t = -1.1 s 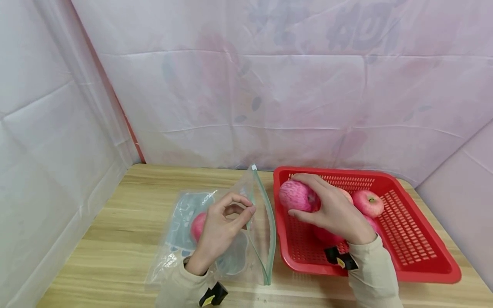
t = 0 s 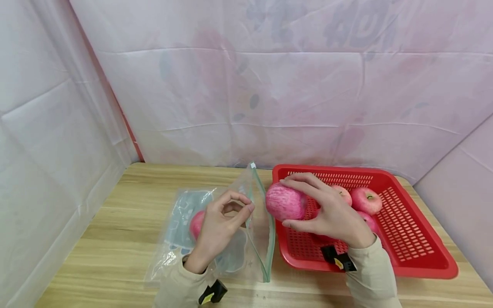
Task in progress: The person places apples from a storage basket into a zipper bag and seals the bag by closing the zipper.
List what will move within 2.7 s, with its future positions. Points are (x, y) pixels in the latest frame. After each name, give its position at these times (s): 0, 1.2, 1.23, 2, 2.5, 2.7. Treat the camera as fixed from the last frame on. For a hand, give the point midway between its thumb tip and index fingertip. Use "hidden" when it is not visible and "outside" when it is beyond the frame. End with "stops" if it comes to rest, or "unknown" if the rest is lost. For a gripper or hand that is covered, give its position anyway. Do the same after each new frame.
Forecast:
streaked pink apple: (285, 202) (275, 210) (275, 209) (228, 247) stops
right hand: (291, 206) (283, 214) (283, 214) (285, 213) (300, 202) unknown

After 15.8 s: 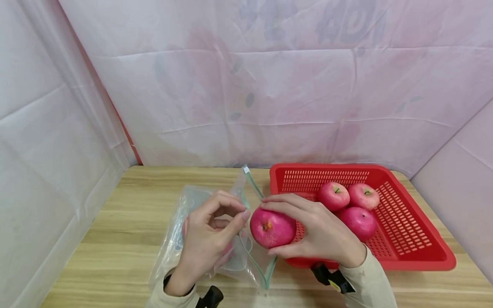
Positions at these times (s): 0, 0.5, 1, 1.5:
deep pink apple: (273, 226) (271, 225) (228, 245) (228, 245)
right hand: (273, 234) (271, 233) (277, 223) unknown

